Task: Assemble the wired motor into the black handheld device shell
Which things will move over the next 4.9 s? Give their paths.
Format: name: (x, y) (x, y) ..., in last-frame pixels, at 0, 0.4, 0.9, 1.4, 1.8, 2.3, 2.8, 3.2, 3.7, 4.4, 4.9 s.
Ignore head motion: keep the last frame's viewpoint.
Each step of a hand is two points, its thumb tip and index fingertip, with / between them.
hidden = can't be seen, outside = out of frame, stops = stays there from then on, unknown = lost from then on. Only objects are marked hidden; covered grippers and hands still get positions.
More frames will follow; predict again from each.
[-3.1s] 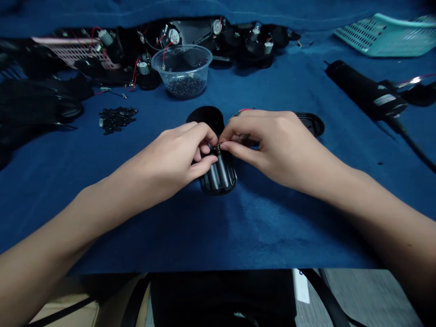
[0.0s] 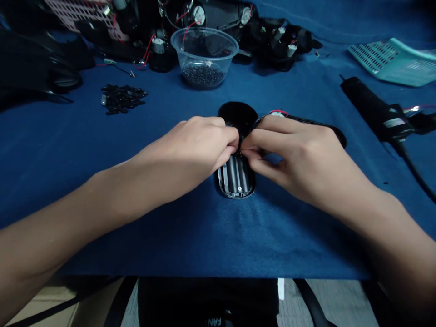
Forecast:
black device shell with battery compartment: (236, 155) (238, 155) (238, 155) (238, 154) (238, 154) (237, 154) (239, 155) (239, 154) (232, 151) (237, 130) (239, 126)
left hand: (234, 147)/(228, 156) (236, 146)/(225, 160) (236, 147)/(228, 158) (235, 147)/(226, 157) (229, 148)/(225, 157) (234, 147)/(227, 157) (232, 148)/(229, 156) (230, 149)/(228, 157) (223, 125)/(214, 124) (220, 107)/(229, 84) (222, 103)/(238, 70)
right hand: (251, 151)/(245, 158) (250, 153)/(250, 161) (253, 151)/(245, 154) (248, 152)/(248, 154) (246, 153)/(247, 155) (249, 152)/(245, 154) (251, 154)/(246, 153) (248, 152)/(243, 156) (249, 150)/(245, 155) (256, 147)/(252, 140) (257, 150)/(255, 144)

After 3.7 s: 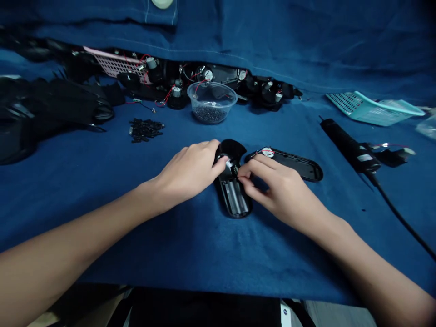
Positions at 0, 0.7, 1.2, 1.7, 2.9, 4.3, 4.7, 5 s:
black device shell with battery compartment: (232, 178) (237, 164) (239, 163) (241, 161) (237, 161) (250, 164) stops
left hand: (226, 157)/(218, 155) (224, 147)/(231, 132) (226, 146)/(238, 126) (219, 151)/(244, 126) (224, 157)/(221, 168) (230, 167)/(228, 179) (230, 168)/(224, 183) (230, 165)/(226, 177)
right hand: (246, 178)/(243, 182) (251, 177)/(248, 172) (252, 179)/(250, 175) (252, 177)/(251, 174) (266, 171)/(251, 155) (262, 170)/(249, 168) (265, 167)/(256, 177) (266, 166)/(253, 162)

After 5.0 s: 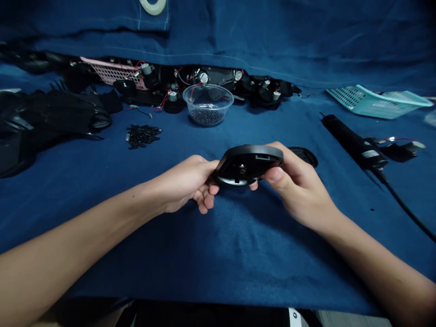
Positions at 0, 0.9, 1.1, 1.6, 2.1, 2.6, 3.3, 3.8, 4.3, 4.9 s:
black device shell with battery compartment: (247, 165) (235, 187) (231, 187) (230, 188) (235, 170) (237, 169) (235, 170) (233, 170) (233, 170) (227, 178)
left hand: (227, 169)/(224, 182) (229, 159)/(225, 157) (227, 162)/(225, 153) (224, 163)/(225, 154) (223, 152)/(233, 130) (224, 154)/(241, 129) (220, 154)/(242, 128) (218, 153)/(240, 128) (220, 150)/(239, 127) (218, 154)/(222, 141)
right hand: (262, 170)/(250, 166) (244, 184)/(241, 185) (242, 187)/(239, 189) (241, 189)/(237, 193) (251, 166)/(257, 167) (236, 180)/(235, 179) (236, 181)/(239, 185) (234, 180)/(229, 177) (235, 182)/(228, 176) (245, 172)/(238, 182)

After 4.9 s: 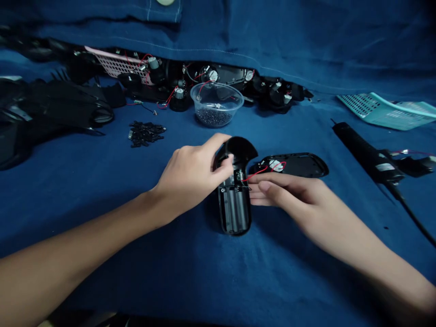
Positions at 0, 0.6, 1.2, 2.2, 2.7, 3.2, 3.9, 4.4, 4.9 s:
black device shell with battery compartment: (234, 185) (223, 185) (236, 191) (238, 203) (238, 203) (237, 203) (238, 200) (238, 203) (236, 203)
black oval cover with wired motor: (290, 166) (290, 166) (280, 197) (299, 205) (298, 208) (303, 210) (300, 207) (317, 216) (318, 214)
left hand: (226, 159)/(231, 145) (222, 159)/(216, 151) (232, 167)/(229, 155) (234, 172)/(231, 163) (232, 172)/(229, 163) (230, 172)/(227, 165) (231, 172)/(228, 166) (227, 173)/(222, 171) (229, 173)/(222, 172)
right hand: (257, 182)/(247, 191) (323, 149)/(334, 128) (267, 184)/(258, 181) (246, 196)/(240, 197) (241, 196)/(238, 196) (238, 198)/(232, 199) (248, 197)/(240, 197) (238, 197)/(237, 202) (235, 202)/(235, 208)

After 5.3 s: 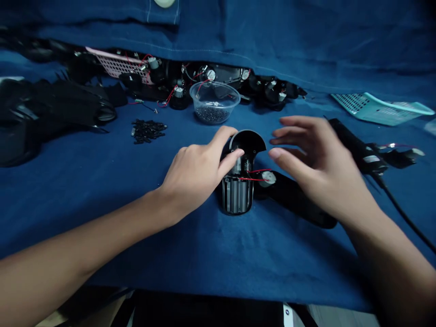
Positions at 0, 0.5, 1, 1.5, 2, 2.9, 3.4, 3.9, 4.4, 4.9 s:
black device shell with battery compartment: (238, 174) (262, 163) (267, 164) (265, 164) (266, 164) (268, 164) (268, 160) (266, 163) (266, 161) (244, 168)
black oval cover with wired motor: (297, 199) (297, 199) hidden hidden hidden hidden hidden hidden hidden (301, 214)
left hand: (238, 153)/(234, 136) (248, 174)/(257, 158) (246, 179)/(256, 165) (246, 180)/(249, 173) (244, 177)/(250, 173) (248, 177)/(254, 170) (250, 178)/(261, 160) (250, 179)/(253, 167) (255, 176)/(255, 167) (247, 159)/(245, 164)
right hand: (271, 154)/(275, 129) (269, 159)/(267, 154) (263, 177)/(262, 153) (259, 178)/(263, 153) (256, 178)/(264, 154) (257, 177)/(262, 152) (260, 174)/(261, 152) (258, 181)/(259, 151) (257, 182)/(258, 148) (258, 177)/(258, 141)

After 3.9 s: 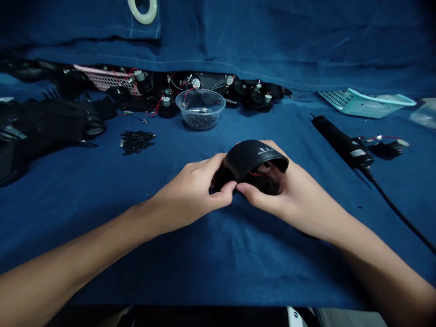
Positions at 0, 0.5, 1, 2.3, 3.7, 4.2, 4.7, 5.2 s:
black device shell with battery compartment: (248, 166) (248, 165) (230, 172) (243, 162) (244, 168) stops
black oval cover with wired motor: hidden hidden (287, 214) (264, 207) (276, 207) (275, 207) (273, 208) (271, 208)
left hand: (234, 183)/(237, 170) (238, 181)/(239, 170) (230, 164)/(231, 168) (224, 167)/(227, 157) (228, 184)/(235, 161) (228, 181)/(234, 161) stops
right hand: (241, 185)/(239, 155) (240, 185)/(240, 152) (243, 181)/(243, 144) (248, 171)/(236, 155) (254, 176)/(236, 165) (254, 171)/(237, 158) (254, 171)/(238, 160) (254, 172)/(237, 162)

